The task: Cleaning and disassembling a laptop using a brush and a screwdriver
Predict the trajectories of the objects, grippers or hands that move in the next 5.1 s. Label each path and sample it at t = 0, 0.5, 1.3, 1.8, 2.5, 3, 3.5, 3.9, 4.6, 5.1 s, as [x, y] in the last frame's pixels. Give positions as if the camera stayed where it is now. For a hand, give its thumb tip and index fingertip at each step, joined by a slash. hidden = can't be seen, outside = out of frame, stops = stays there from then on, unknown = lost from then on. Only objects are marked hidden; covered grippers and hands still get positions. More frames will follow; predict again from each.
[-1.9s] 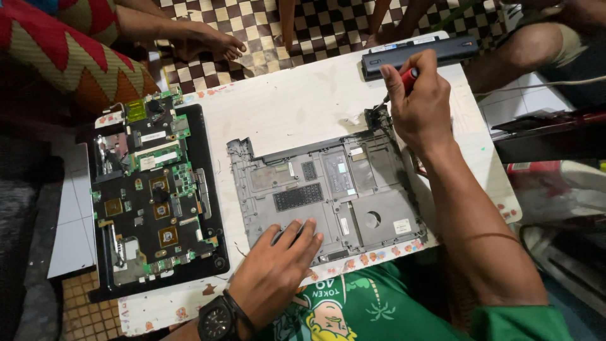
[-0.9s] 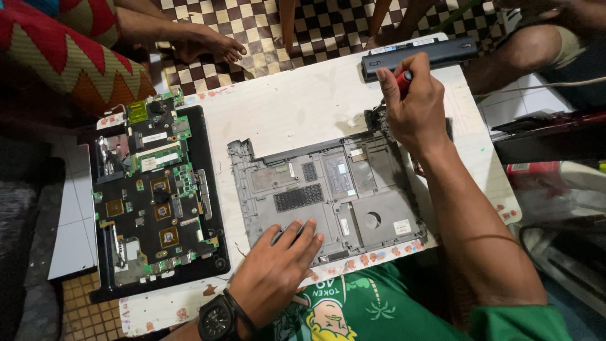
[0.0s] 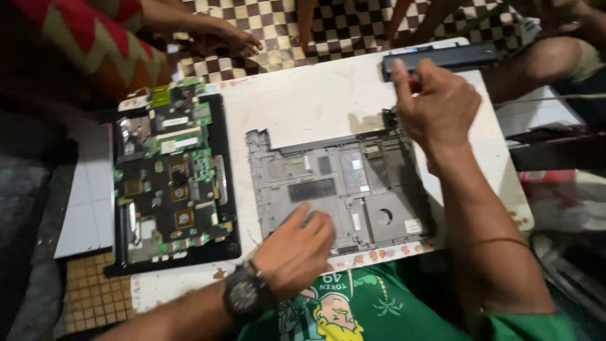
red-handled screwdriver: [413, 85] [420, 81] [420, 79] [419, 83] [416, 81] [415, 80] [417, 81] [411, 78] [424, 79] [421, 81]
left hand: [337, 269]/[332, 231] [365, 133]/[375, 112] [383, 131]/[394, 109] [383, 131]/[398, 110] [386, 134]/[396, 109] [379, 130]/[382, 120] [389, 104]/[396, 98] [388, 103]/[385, 101] [393, 107]/[399, 101] [395, 107]/[401, 100]
right hand: [398, 63]/[422, 93] [419, 69]/[436, 82] [413, 66]/[434, 85] [406, 67]/[434, 88] [403, 75]/[429, 82] [408, 82]/[412, 73] [414, 83]/[415, 51] [409, 80]/[412, 73] [419, 75]/[419, 64] [423, 82]/[414, 58]

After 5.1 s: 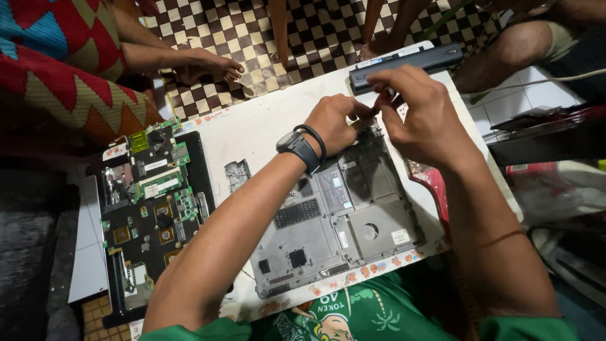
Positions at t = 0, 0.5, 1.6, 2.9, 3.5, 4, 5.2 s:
red-handled screwdriver: [382, 100] [383, 100] [420, 87] [454, 116] hidden hidden [390, 222]
left hand: [368, 122]/[373, 114] [362, 123]/[368, 116] [384, 113]/[382, 112] [371, 131]/[354, 132] [373, 136]/[368, 136] [372, 133]/[367, 129] [364, 233]/[372, 208]
right hand: [384, 102]/[371, 79] [384, 103]/[376, 76] [438, 81]/[425, 57] [476, 87]/[465, 65] [386, 185]/[385, 161] [390, 193]/[386, 155] [367, 220]/[363, 226]

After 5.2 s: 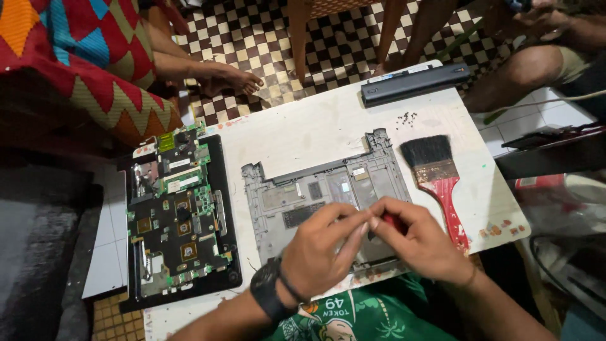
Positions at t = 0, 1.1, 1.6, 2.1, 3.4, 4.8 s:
red-handled paintbrush with black bristles: [439, 185] [440, 185] [379, 226] [358, 227] [356, 220] [344, 244]
left hand: [365, 230]/[374, 206] [290, 227]/[295, 208] [290, 217]/[301, 197] [294, 218]/[297, 197] [285, 220]/[293, 204] [278, 219]/[288, 204]
right hand: [370, 220]/[366, 226] [437, 208]/[459, 212] [392, 262]/[403, 234] [380, 262]/[382, 233] [373, 257]/[379, 237] [370, 272]/[368, 255]

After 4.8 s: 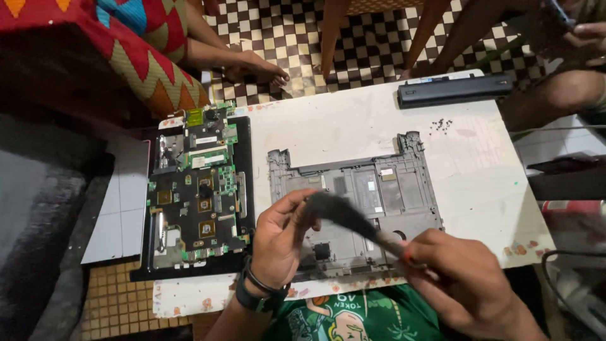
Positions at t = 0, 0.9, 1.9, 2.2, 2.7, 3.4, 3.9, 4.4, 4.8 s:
red-handled paintbrush with black bristles: [383, 240] [381, 225] [391, 203] [387, 207] [371, 228] [382, 196] [376, 202] [363, 222] [388, 200]
left hand: [307, 208]/[318, 195] [315, 212]/[314, 195] [315, 212]/[316, 191] [310, 208]/[313, 191] [305, 201]/[304, 194] [301, 204]/[300, 197] stops
right hand: [400, 273]/[400, 255] [402, 262]/[398, 245] [405, 248]/[410, 233] [398, 249]/[402, 232] [388, 264]/[387, 251] [396, 243]/[399, 227] [390, 244]/[396, 234] [390, 251]/[388, 239] [394, 242]/[398, 229]

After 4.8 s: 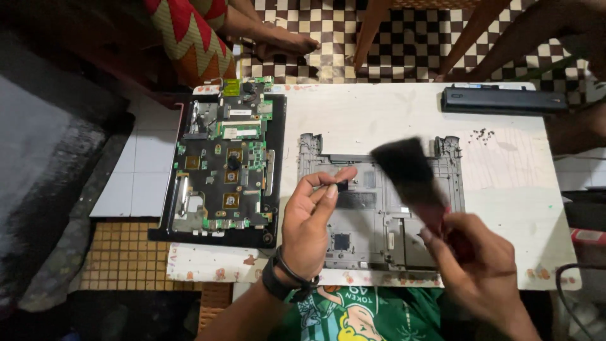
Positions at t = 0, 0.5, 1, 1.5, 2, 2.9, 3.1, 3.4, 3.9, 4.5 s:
red-handled paintbrush with black bristles: [424, 199] [431, 185] [441, 195] [415, 205] [419, 208] [459, 203] [465, 176] [448, 208] [432, 215] [425, 213]
small black laptop component: [342, 186] [347, 183] hidden hidden hidden [223, 175] stops
left hand: [337, 188]/[336, 181] [338, 187]/[339, 180] [206, 161]/[194, 151] [226, 167]/[218, 171] [230, 168]/[222, 162] [345, 282]/[338, 255] [343, 280]/[337, 256] [351, 290]/[338, 256] stops
right hand: [424, 242]/[431, 230] [431, 224]/[440, 217] [442, 223]/[455, 216] [423, 236]/[429, 220] [428, 237]/[440, 200] [466, 217]/[467, 212] [469, 190]/[479, 171] [453, 212]/[447, 202] [434, 207]/[430, 214] [427, 201]/[429, 218]

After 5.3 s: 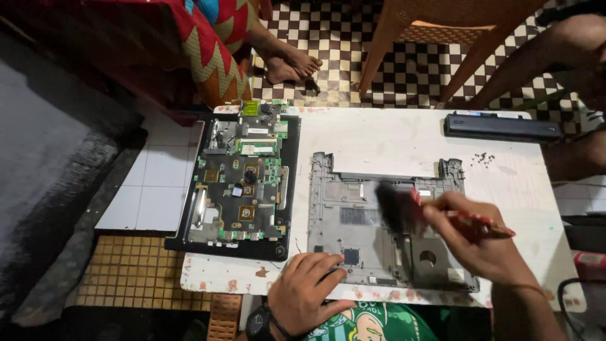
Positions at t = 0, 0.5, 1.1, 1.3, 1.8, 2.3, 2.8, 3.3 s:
red-handled paintbrush with black bristles: [428, 212] [449, 198] [454, 203] [440, 237] [434, 200] [357, 236] [437, 241] [447, 234]
left hand: [358, 305]/[345, 272] [356, 304]/[345, 273] [357, 305]/[346, 274] [360, 304]/[345, 275] [359, 303]/[346, 272] [359, 303]/[333, 282] [360, 304]/[339, 277] [362, 303]/[339, 278]
right hand: [432, 212]/[431, 221] [445, 195]/[442, 201] [452, 198]/[449, 203] [438, 223]/[436, 237] [428, 215]/[426, 217] [367, 240]/[338, 232] [446, 257]/[431, 244] [453, 264]/[434, 237]

